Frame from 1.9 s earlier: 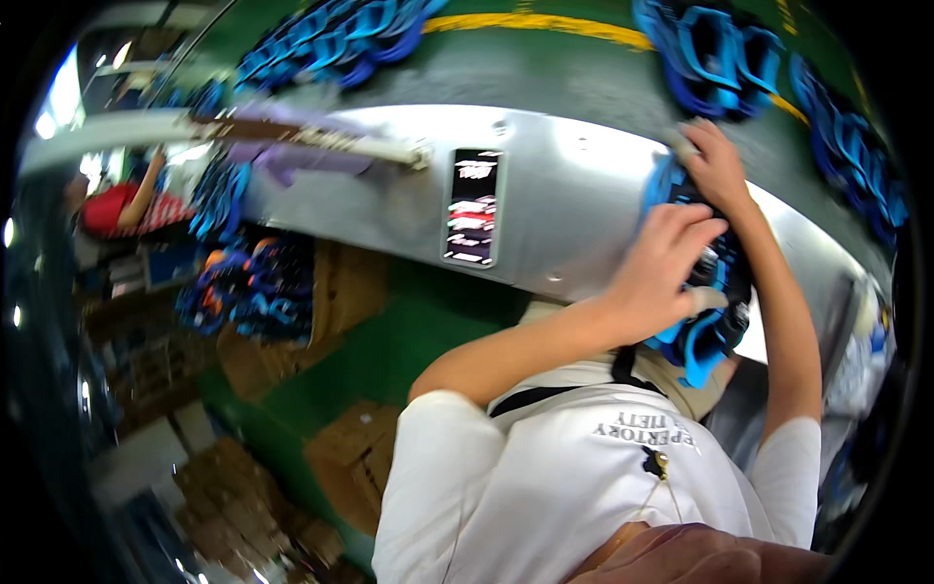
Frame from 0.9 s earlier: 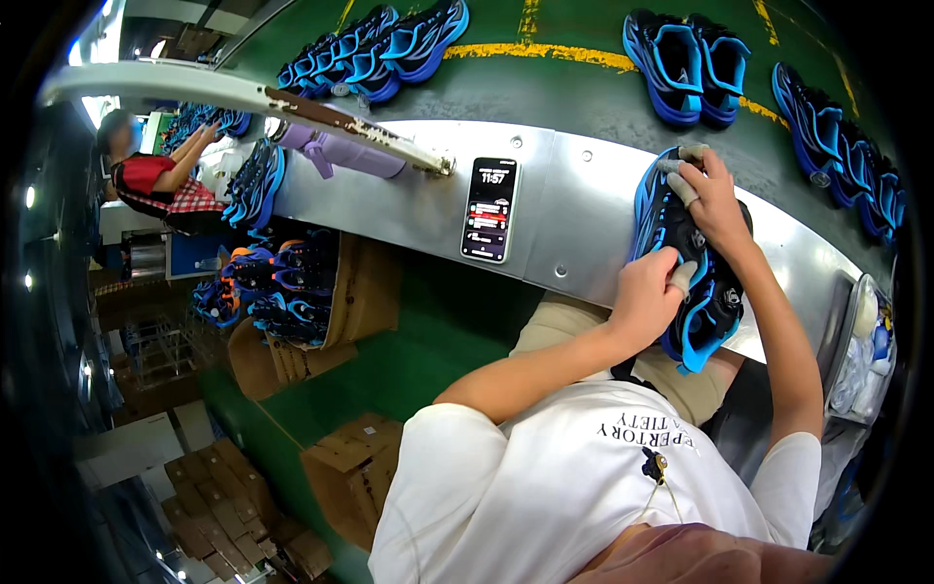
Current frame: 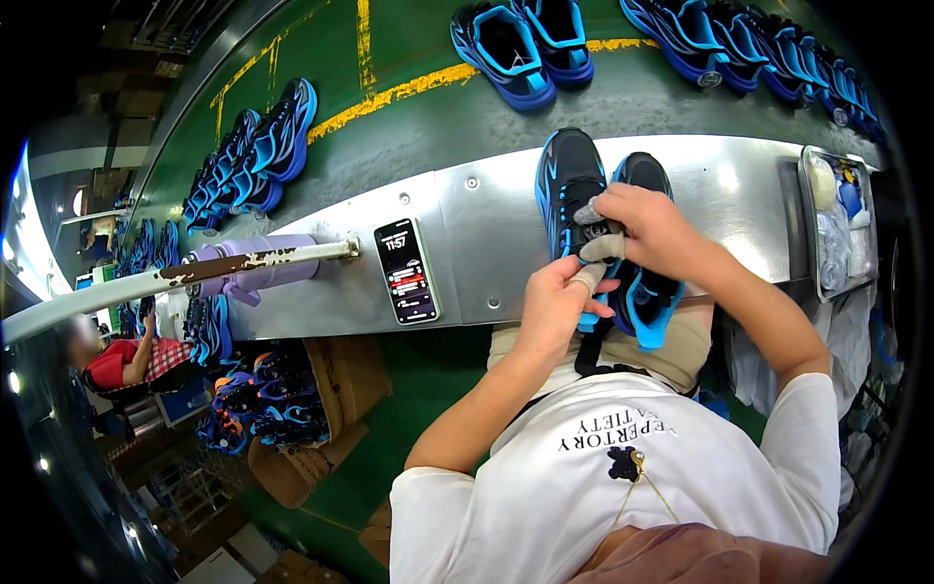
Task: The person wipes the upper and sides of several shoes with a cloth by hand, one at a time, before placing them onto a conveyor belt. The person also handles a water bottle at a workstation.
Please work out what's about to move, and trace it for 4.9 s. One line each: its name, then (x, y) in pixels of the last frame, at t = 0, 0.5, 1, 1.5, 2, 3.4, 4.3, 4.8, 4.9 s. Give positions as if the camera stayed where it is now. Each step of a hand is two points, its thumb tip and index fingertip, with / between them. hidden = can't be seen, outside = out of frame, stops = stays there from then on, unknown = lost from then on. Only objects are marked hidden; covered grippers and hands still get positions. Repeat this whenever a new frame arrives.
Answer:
black and blue sneaker: (572, 212) (573, 206) (570, 205) (570, 199) (572, 205) (385, 190) (310, 126) stops
black and blue sneaker: (645, 255) (645, 255) (645, 255) (645, 255) (645, 255) (459, 181) (371, 102) stops
black and blue sneaker: (502, 55) (502, 55) (502, 55) (502, 55) (502, 55) (502, 55) (555, 223) (567, 237) (565, 238)
black and blue sneaker: (556, 36) (556, 36) (556, 36) (556, 36) (556, 36) (556, 36) (629, 209) (662, 233) (657, 233)
left hand: (596, 264)/(607, 258) (596, 259)/(607, 254) (595, 259)/(609, 254) (592, 257)/(607, 253) (595, 256)/(608, 254) (466, 235)/(442, 205) (581, 323)/(577, 302) (555, 240)/(567, 201) (555, 250)/(571, 208)
right hand: (602, 249)/(597, 220) (603, 243)/(591, 214) (595, 245)/(593, 219) (591, 243)/(591, 216) (607, 240)/(608, 208) (672, 202)/(672, 191) (648, 307)/(641, 276) (623, 195)/(625, 165) (630, 192)/(628, 164)

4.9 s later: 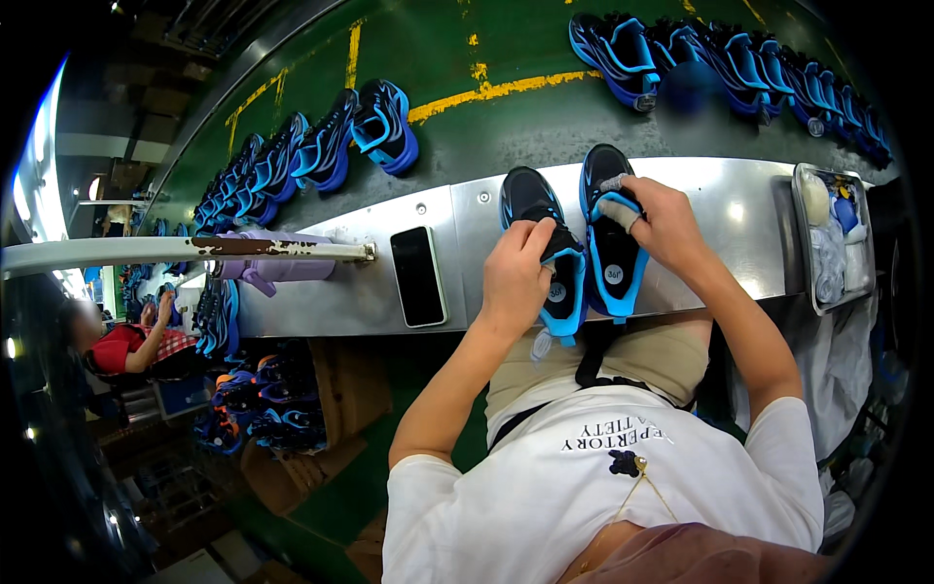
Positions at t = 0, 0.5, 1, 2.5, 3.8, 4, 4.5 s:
black and blue sneaker: (544, 248) (557, 236) (561, 256) (570, 249) stops
black and blue sneaker: (613, 231) (643, 206) (653, 236) (637, 227) (648, 229) stops
left hand: (541, 265)/(555, 226) (560, 285)/(572, 259) (560, 261)/(559, 251) (646, 279)/(654, 270) (654, 288)/(663, 286) (655, 289)/(665, 287) (653, 279)/(660, 280)
right hand: (610, 212)/(608, 187) (604, 282)/(601, 252) (601, 247)/(603, 237) (646, 252)/(639, 221) (654, 266)/(655, 238) (658, 270)/(655, 242) (659, 270)/(649, 241)

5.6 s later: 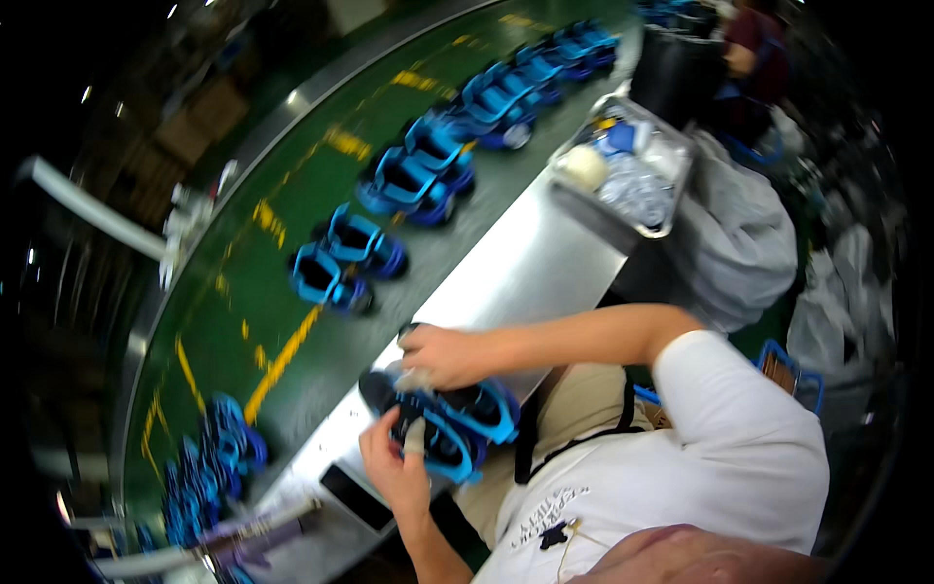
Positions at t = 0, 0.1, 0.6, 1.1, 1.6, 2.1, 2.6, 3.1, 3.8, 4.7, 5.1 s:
black and blue sneaker: (420, 426) (430, 422) (430, 423) (440, 419) (441, 412) (447, 407) (441, 403) (437, 405) (415, 409) (412, 417) (423, 407)
black and blue sneaker: (467, 391) (467, 391) (467, 391) (467, 391) (467, 391) (467, 391) (467, 391) (467, 391) (467, 391) (467, 391) (473, 360)
left hand: (416, 424)/(398, 412) (429, 423)/(419, 414) (425, 423)/(411, 403) (436, 419)/(416, 393) (439, 414)/(415, 390) (452, 414)/(434, 389) (458, 409)/(435, 395) (465, 407)/(441, 388) (456, 423)/(471, 410) (460, 424)/(471, 411) (530, 411)/(512, 388)
right hand: (416, 383)/(400, 375) (376, 394)/(368, 375) (374, 408)/(361, 385) (379, 402)/(365, 381) (382, 393)/(367, 378) (384, 390)/(369, 377) (390, 380)/(375, 369) (393, 378)/(383, 364) (452, 416)/(435, 399) (458, 407)/(449, 386) (405, 341)/(418, 341)

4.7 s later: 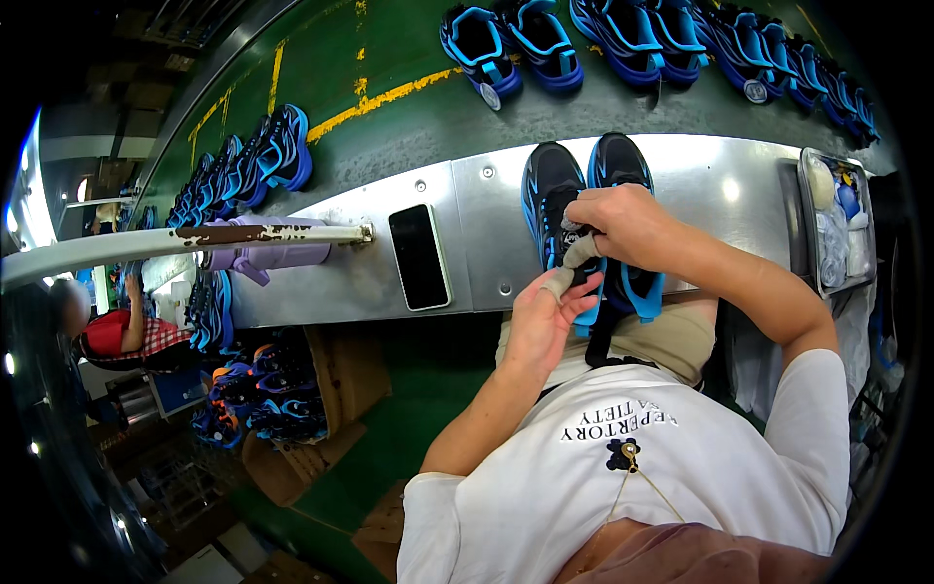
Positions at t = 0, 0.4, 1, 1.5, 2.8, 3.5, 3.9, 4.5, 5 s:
black and blue sneaker: (559, 228) (565, 224) (327, 116) stops
black and blue sneaker: (628, 226) (629, 222) (382, 83) stops
black and blue sneaker: (480, 53) (480, 53) (470, 56) (545, 206) (551, 205) (561, 207) (569, 210) (585, 211) (631, 197)
black and blue sneaker: (543, 44) (543, 44) (531, 47) (614, 198) (617, 206) (619, 212) (621, 214) (625, 211) (616, 211)
left hand: (563, 271)/(581, 266) (624, 313)/(628, 277) (464, 70)/(450, 53) (562, 279)/(562, 260) (573, 246)/(586, 216) (604, 221)/(596, 206) (596, 223)/(587, 193) (607, 222)/(597, 197) (654, 249)/(662, 246)
right hand: (578, 253)/(583, 226) (593, 147)/(595, 159) (550, 69)/(545, 39) (651, 282)/(650, 258) (639, 264)/(622, 235) (641, 229)/(644, 207) (650, 240)/(639, 220) (661, 231)/(659, 203) (650, 236)/(653, 210)

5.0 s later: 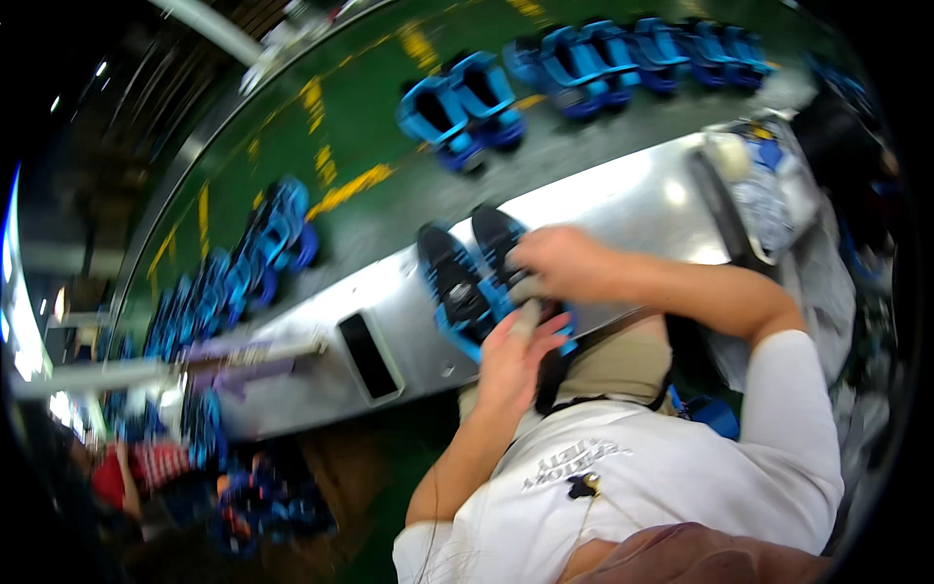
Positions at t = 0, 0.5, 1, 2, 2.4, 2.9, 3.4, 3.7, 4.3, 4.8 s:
black and blue sneaker: (518, 273) (536, 267) (544, 265) (551, 260) (555, 256) (565, 256) (565, 250) (570, 249) stops
left hand: (528, 308)/(543, 299) (556, 308)/(566, 305) (566, 307)/(580, 304) (577, 304)/(590, 304) (577, 299)/(591, 298) (581, 297)/(593, 305) (586, 291)/(597, 290) (591, 288)/(601, 287) (590, 277)/(600, 290) (587, 306)/(588, 297)
right hand: (523, 297)/(523, 272) (552, 301)/(540, 287) (559, 296)/(536, 279) (571, 290)/(549, 281) (578, 279)/(542, 260) (574, 244)/(546, 219) (574, 278)/(561, 264) (593, 272)/(566, 262) (534, 202)/(534, 189) (564, 181)/(559, 171)

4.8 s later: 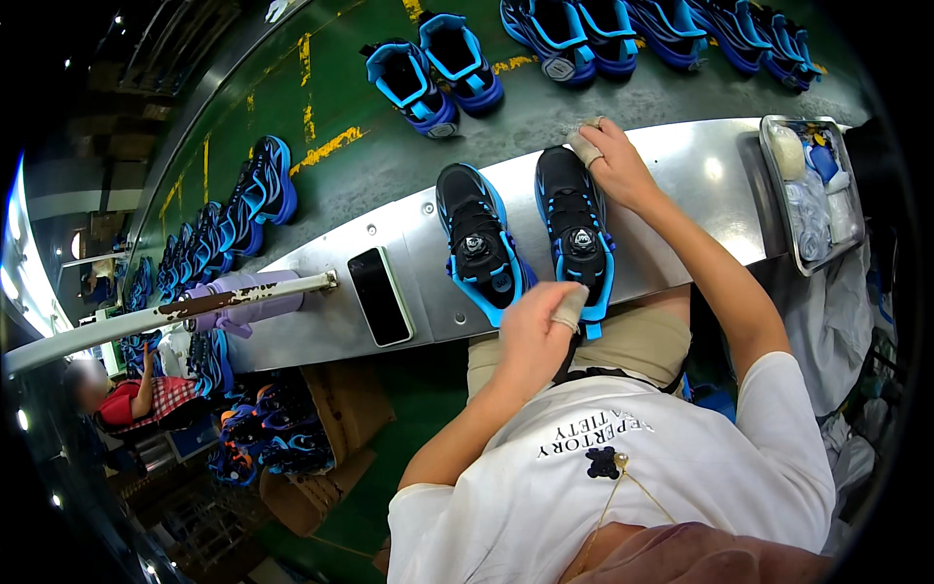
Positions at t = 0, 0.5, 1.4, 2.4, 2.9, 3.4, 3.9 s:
black and blue sneaker: (575, 234) (581, 230) (603, 247) (618, 250) (613, 240) (623, 228) (627, 227)
left hand: (575, 300)/(580, 288) (548, 267)/(561, 217) (563, 257)/(587, 226) (585, 275)/(599, 254) (574, 279)/(585, 271) (631, 277)/(628, 267) (630, 269)/(640, 276)
right hand: (576, 145)/(573, 133) (597, 194)/(567, 176) (603, 163)/(588, 160) (586, 170)/(588, 158) (613, 142)/(614, 134) (622, 215)/(615, 210) (647, 260)/(631, 234)

